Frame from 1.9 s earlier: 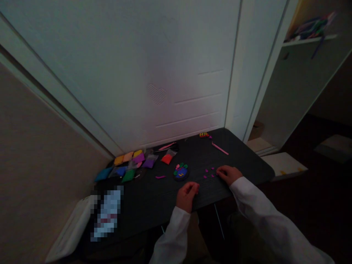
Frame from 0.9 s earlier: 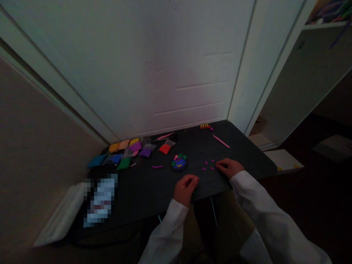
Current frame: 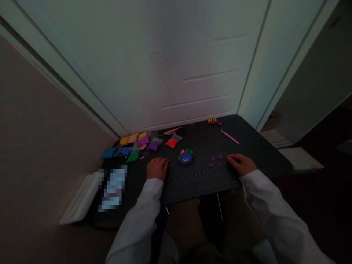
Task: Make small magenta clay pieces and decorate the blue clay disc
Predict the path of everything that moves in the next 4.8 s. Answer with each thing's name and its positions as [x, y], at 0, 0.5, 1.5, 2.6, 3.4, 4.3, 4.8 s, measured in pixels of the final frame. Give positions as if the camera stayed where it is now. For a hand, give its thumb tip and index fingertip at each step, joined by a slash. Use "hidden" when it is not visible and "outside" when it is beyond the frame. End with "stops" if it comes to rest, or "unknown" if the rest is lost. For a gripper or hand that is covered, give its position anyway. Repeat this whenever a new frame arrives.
magenta clay strip: [167, 161] [177, 171] [193, 176] stops
left hand: [168, 163]/[169, 161] [179, 173]/[179, 169] [195, 178]/[197, 175] stops
right hand: [229, 159]/[227, 158] [231, 158]/[229, 156] [199, 177]/[197, 174] [199, 177]/[197, 174] [206, 171]/[204, 171] [208, 170]/[203, 167] [208, 168]/[207, 163]

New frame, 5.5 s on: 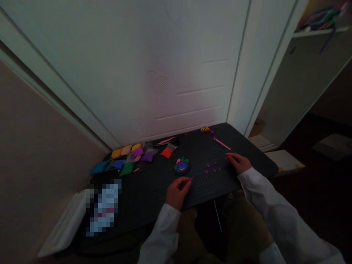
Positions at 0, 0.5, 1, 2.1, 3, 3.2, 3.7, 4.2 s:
small magenta clay piece: [226, 155] [226, 159] [226, 159] [226, 158] [220, 162] [220, 160] [220, 163] [220, 163]
right hand: [229, 157]/[226, 154] [226, 160]/[228, 160] [227, 160]/[227, 159] [227, 159]/[229, 163] [222, 164]/[220, 161] [223, 166]/[220, 159] [228, 169]/[221, 162] [226, 169]/[221, 162]

